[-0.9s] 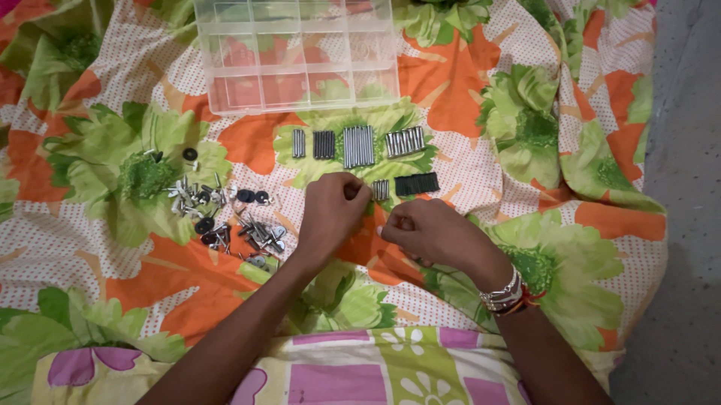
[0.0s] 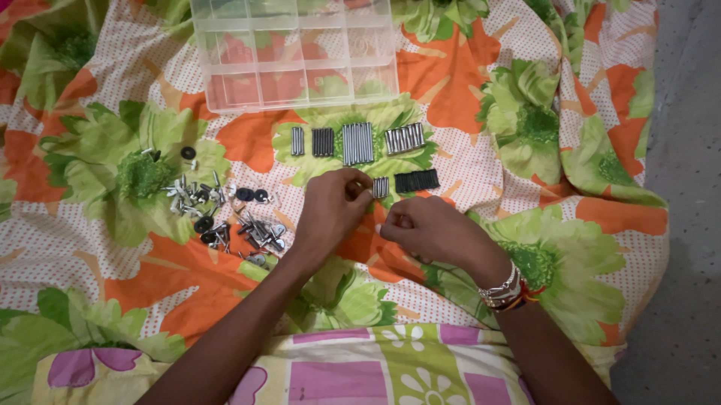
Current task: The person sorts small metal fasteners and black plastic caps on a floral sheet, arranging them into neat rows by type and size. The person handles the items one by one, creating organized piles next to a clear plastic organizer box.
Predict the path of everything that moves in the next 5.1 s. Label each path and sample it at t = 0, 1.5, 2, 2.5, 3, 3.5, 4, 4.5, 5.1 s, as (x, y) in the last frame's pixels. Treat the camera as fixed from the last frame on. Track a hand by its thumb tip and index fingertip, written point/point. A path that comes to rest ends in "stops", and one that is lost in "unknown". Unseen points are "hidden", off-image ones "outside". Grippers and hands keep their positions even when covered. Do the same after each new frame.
small bunch of dark screws: (257, 260) (257, 260) (257, 260) (257, 260) (257, 260) (257, 260) (257, 260) (257, 260) (265, 276)
left hand: (369, 193)/(368, 184) (201, 218)/(181, 185) (158, 193)/(154, 173) (198, 216)/(199, 186) (245, 263)/(251, 249) (194, 260)/(192, 249) (193, 250)/(204, 230) (253, 298)/(243, 298) (283, 305)/(283, 293)
right hand: (383, 232)/(396, 236) (370, 230)/(383, 240) (373, 239)/(383, 243) (368, 240)/(385, 246) (368, 240)/(381, 246) stops

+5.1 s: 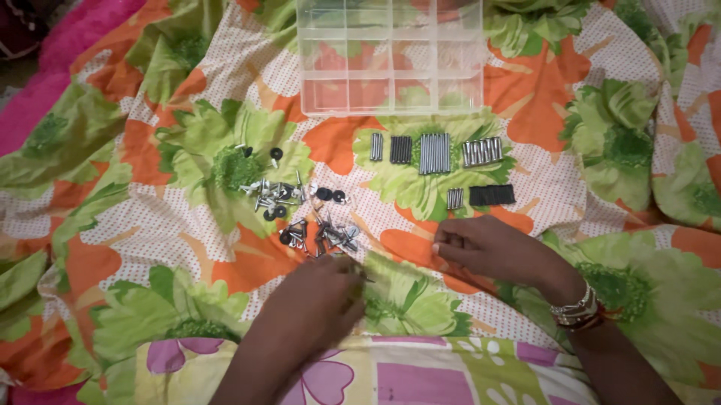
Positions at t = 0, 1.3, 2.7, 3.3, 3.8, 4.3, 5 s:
small bunch of dark screws: (359, 272) hidden hidden hidden (338, 254) stops
left hand: (355, 303)/(354, 291) (335, 263)/(334, 240) (337, 261)/(334, 243) (335, 264)/(334, 244) (254, 204)/(237, 193) (264, 211)/(245, 189) (264, 205)/(267, 193)

